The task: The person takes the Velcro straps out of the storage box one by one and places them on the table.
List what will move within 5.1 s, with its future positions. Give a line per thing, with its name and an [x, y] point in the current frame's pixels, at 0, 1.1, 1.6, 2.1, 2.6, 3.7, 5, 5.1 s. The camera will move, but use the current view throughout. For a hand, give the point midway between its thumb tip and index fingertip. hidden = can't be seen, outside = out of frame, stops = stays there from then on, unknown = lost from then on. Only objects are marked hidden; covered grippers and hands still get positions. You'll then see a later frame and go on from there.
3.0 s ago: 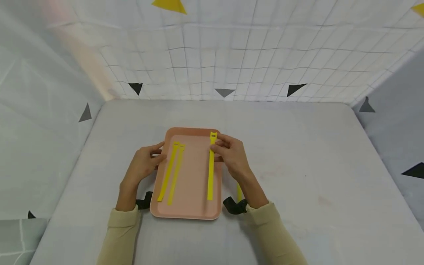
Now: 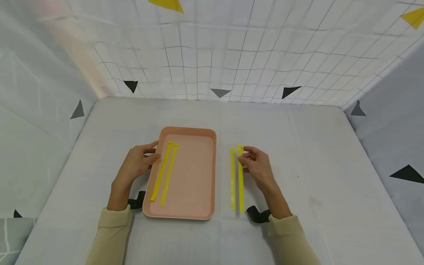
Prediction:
right hand: [244, 152] [249, 155] [249, 157] [250, 157] [250, 152] [248, 142] [226, 134] [226, 134]

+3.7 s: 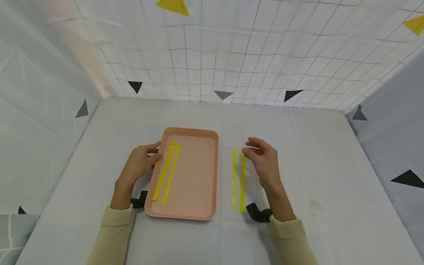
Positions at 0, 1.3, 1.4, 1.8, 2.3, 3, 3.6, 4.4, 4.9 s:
right hand: [250, 144] [229, 136] [228, 136] [227, 137] [222, 138] [213, 139] [207, 139] [197, 135] [192, 136]

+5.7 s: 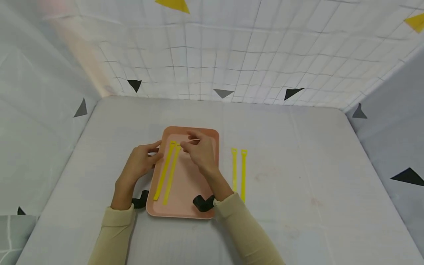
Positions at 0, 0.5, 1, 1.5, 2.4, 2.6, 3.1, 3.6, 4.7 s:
right hand: [188, 137] [186, 140] [185, 143] [183, 146] stops

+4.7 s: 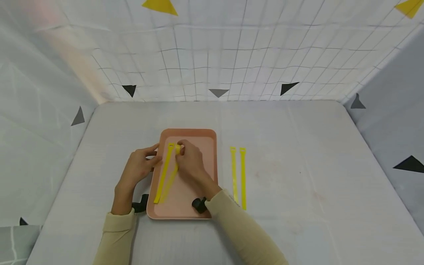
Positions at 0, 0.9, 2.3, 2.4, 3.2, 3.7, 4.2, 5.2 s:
yellow Velcro strap: [174, 175] [181, 171] [192, 165] [194, 164] [200, 163] [206, 162] [213, 163] [222, 163]
right hand: [182, 148] [188, 147] [198, 139] [199, 139] [205, 138] [210, 136] [217, 137] [226, 139]

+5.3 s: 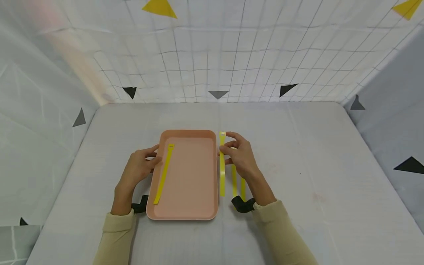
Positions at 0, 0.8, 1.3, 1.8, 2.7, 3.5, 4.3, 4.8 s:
yellow Velcro strap: [223, 164] [230, 168] [235, 170] [242, 174] [253, 179] stops
right hand: [226, 140] [234, 143] [239, 145] [245, 149] [256, 156] [258, 159] stops

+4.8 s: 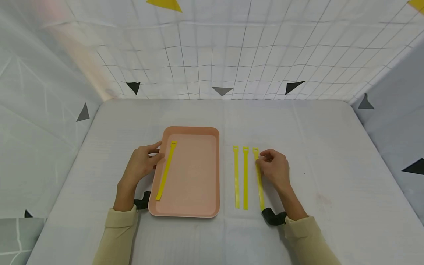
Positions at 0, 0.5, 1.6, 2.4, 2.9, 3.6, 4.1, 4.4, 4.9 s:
right hand: [264, 158] [263, 153] [254, 134] [235, 128] [227, 130] [217, 132] [213, 133] [208, 134] [203, 134]

